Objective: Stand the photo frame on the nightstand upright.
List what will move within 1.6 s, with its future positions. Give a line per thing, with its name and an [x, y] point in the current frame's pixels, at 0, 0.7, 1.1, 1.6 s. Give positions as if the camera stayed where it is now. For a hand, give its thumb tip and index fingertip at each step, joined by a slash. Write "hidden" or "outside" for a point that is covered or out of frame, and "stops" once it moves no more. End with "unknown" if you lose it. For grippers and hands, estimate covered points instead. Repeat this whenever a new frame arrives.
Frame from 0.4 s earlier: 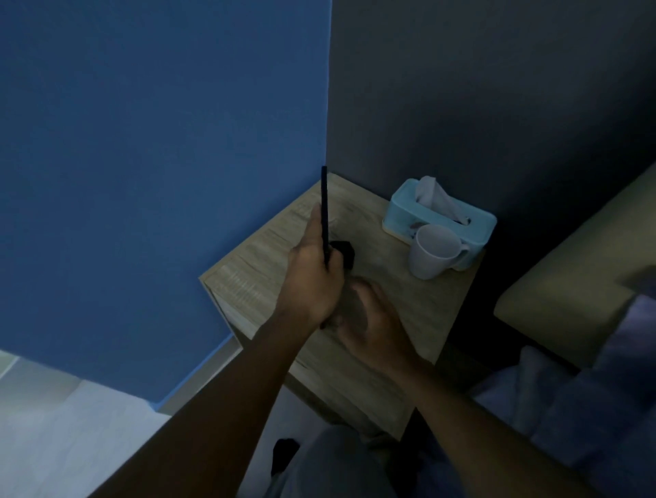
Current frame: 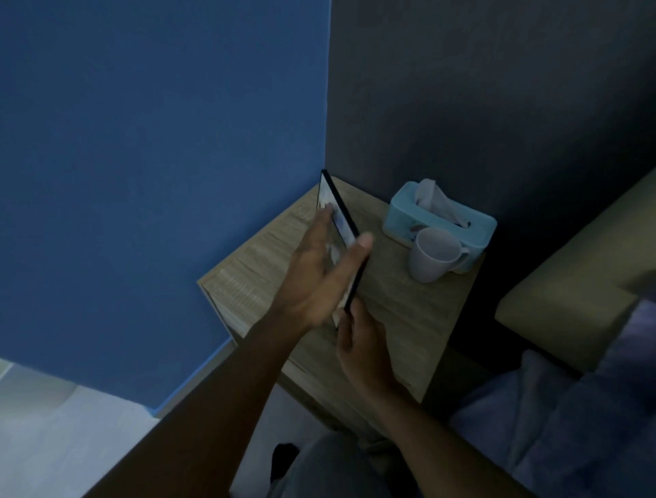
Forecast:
black-edged photo frame: [342, 244] [345, 226] [342, 229] [335, 235]
left hand: [366, 233]/[334, 200] [293, 232]/[299, 226] [294, 240]/[299, 236] [291, 253]/[281, 244]
right hand: [342, 311]/[336, 316] [379, 261]/[369, 246] [379, 260]/[368, 244] [380, 282]/[381, 262]

